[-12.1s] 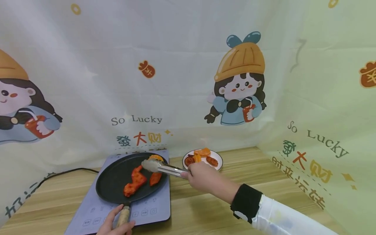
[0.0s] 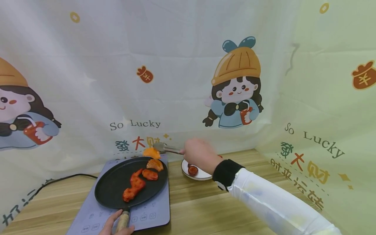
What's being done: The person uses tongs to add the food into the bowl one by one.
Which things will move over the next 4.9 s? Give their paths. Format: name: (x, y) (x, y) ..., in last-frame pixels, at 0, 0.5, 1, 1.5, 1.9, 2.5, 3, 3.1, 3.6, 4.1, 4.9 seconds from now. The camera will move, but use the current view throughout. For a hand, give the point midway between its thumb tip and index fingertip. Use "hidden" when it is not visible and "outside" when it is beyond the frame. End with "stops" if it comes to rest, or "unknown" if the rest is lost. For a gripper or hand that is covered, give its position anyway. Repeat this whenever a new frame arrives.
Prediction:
metal tongs with red handle: (179, 151) (161, 150) (156, 152) (155, 154) (155, 154) (170, 148) (188, 153) (188, 154) (207, 157) (221, 161) (224, 163)
orange wedge-shaped food piece: (152, 153) (139, 155) (132, 158) (131, 160) (133, 165) stops
right hand: (182, 155) (167, 152) (161, 154) (156, 157) (156, 158) (172, 153) (187, 155) (190, 157) (207, 160) (219, 162) (220, 165)

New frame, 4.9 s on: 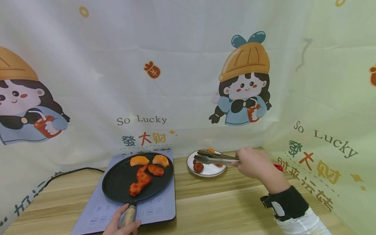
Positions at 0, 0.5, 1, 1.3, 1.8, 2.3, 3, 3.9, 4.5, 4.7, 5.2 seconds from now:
metal tongs with red handle: (230, 161) (230, 162) (229, 165) (228, 166) (227, 167) (226, 169) (226, 166) (194, 176) (194, 178) (196, 176) (224, 161)
round reddish-brown food piece: (199, 167) (199, 167) (199, 167) (199, 167) (199, 167) (199, 167) (197, 164) (158, 175) (159, 179) stops
right hand: (227, 162) (226, 163) (225, 166) (224, 167) (223, 168) (223, 168) (222, 165) (194, 177) (193, 178) (195, 175) (219, 162)

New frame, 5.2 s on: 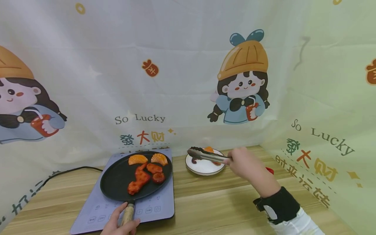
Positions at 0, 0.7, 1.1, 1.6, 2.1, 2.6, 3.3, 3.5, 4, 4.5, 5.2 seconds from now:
metal tongs with red handle: (222, 159) (237, 159) (236, 161) (235, 163) (234, 164) (234, 164) (233, 166) (233, 166) (233, 166) (233, 165) (218, 160)
small brown chicken wing: (216, 162) (216, 162) (216, 162) (219, 156) (217, 156) (217, 156) (211, 160) (211, 160) (212, 162) (211, 163) (191, 150)
right hand: (218, 161) (232, 160) (235, 163) (234, 164) (232, 165) (232, 166) (230, 166) (230, 166) (230, 166) (231, 165) (215, 161)

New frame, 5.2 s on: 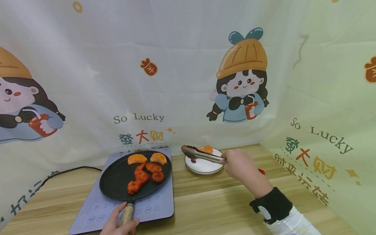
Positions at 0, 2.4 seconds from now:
metal tongs with red handle: (217, 159) (151, 175)
small brown chicken wing: (190, 149) (124, 181)
right hand: (214, 160) (159, 174)

